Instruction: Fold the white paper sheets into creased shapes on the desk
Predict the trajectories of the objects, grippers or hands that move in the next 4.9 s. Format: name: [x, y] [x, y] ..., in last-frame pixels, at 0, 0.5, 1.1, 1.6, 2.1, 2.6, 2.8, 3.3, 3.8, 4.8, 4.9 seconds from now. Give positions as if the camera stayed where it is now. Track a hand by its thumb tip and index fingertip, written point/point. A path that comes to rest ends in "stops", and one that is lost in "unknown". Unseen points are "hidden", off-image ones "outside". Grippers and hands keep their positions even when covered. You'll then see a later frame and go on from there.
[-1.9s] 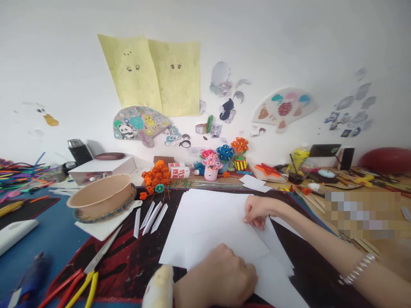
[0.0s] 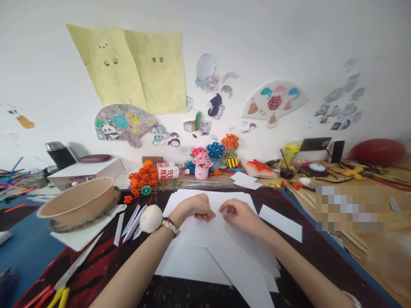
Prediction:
creased white paper sheet: [225, 240] [221, 239] [218, 239] [221, 235] [223, 237] [225, 236] [227, 237] [228, 237] [227, 236] [222, 235] [219, 233]
left hand: [215, 218]/[212, 216] [196, 218]/[195, 216] [180, 213]/[177, 207] [224, 248]/[220, 252] [224, 246]/[220, 250] [224, 245]/[221, 249] [224, 245]/[222, 249] [237, 274]/[230, 246] [222, 253]/[221, 239] unknown
right hand: [226, 216]/[221, 213] [227, 219]/[222, 215] [226, 217]/[222, 214] [204, 219]/[211, 222] [207, 219]/[214, 220] [225, 221]/[238, 222] [235, 222]/[249, 224] [222, 195]/[222, 199] [231, 191]/[229, 192] stops

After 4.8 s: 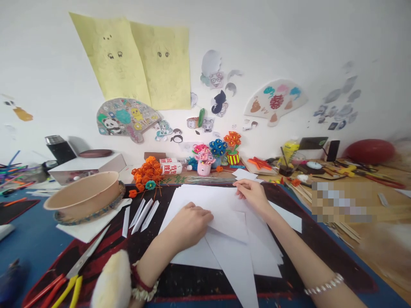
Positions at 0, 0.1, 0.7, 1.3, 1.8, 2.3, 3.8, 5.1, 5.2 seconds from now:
creased white paper sheet: [226, 228] [225, 225] [217, 212] [215, 216] [210, 234] [208, 243] [218, 250] stops
right hand: [236, 186]/[233, 187] [237, 186]/[234, 185] [231, 201]/[229, 197] [230, 193]/[226, 191] [222, 202]/[226, 208] [219, 200]/[218, 205] [217, 209]/[219, 216] [220, 209]/[222, 214] [219, 208]/[221, 213]

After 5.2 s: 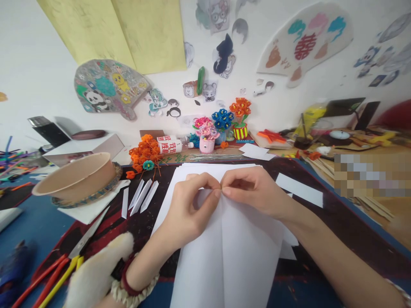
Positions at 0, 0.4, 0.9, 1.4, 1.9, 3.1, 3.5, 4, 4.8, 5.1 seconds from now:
creased white paper sheet: [223, 244] [222, 244] [220, 242] [221, 240] [223, 237] [223, 233] [223, 232] [224, 231] [220, 226] [220, 227]
left hand: [218, 191]/[220, 200] [218, 189]/[219, 198] [218, 188]/[218, 196] [215, 184]/[216, 191] [196, 190]/[189, 199] [195, 194]/[183, 202] [194, 197]/[184, 203] [194, 197]/[183, 204] [194, 189]/[180, 199] [194, 190]/[181, 201]
right hand: [222, 192]/[224, 198] [222, 190]/[224, 196] [220, 187]/[220, 194] [221, 184]/[220, 191] [222, 186]/[217, 180] [223, 185]/[217, 178] [223, 184]/[217, 178] [223, 184]/[217, 178] [225, 180]/[218, 174] [220, 189]/[214, 175]

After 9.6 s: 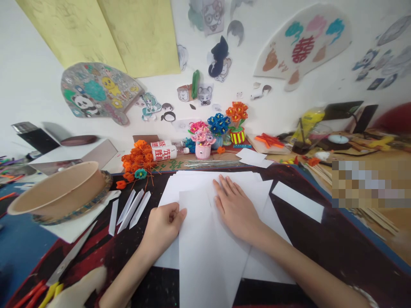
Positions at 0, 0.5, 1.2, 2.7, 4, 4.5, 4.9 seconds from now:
creased white paper sheet: [215, 240] [215, 239] [213, 225] [214, 227] [213, 226] [212, 220] [213, 217]
left hand: [186, 210]/[171, 224] [186, 208]/[173, 224] [181, 197]/[178, 212] [183, 201]/[173, 221] [177, 210]/[174, 226] [180, 206]/[171, 226] [183, 209]/[175, 227]

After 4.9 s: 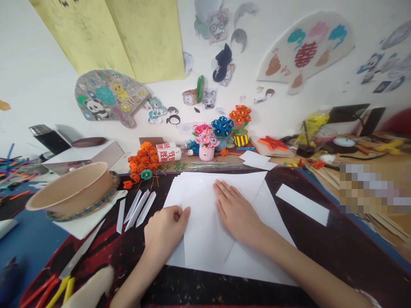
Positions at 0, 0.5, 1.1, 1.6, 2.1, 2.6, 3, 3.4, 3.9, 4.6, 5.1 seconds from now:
creased white paper sheet: [216, 217] [216, 217] [216, 217] [216, 216] [216, 211] [214, 214] [213, 213] [213, 213] [212, 212] [213, 211] [213, 201]
left hand: [187, 209]/[180, 227] [185, 209]/[178, 227] [184, 210]/[176, 228] [187, 209]/[177, 228] [194, 203]/[180, 229] [188, 212]/[179, 227] [183, 215]/[179, 229] [183, 215]/[176, 230] [183, 215]/[175, 230] [190, 217]/[173, 234] [190, 211]/[179, 225]
right hand: [217, 202]/[214, 185] [218, 201]/[215, 185] [218, 201]/[215, 185] [218, 201]/[215, 185] [218, 196]/[215, 181] [218, 207]/[204, 202] [217, 206]/[212, 191] stops

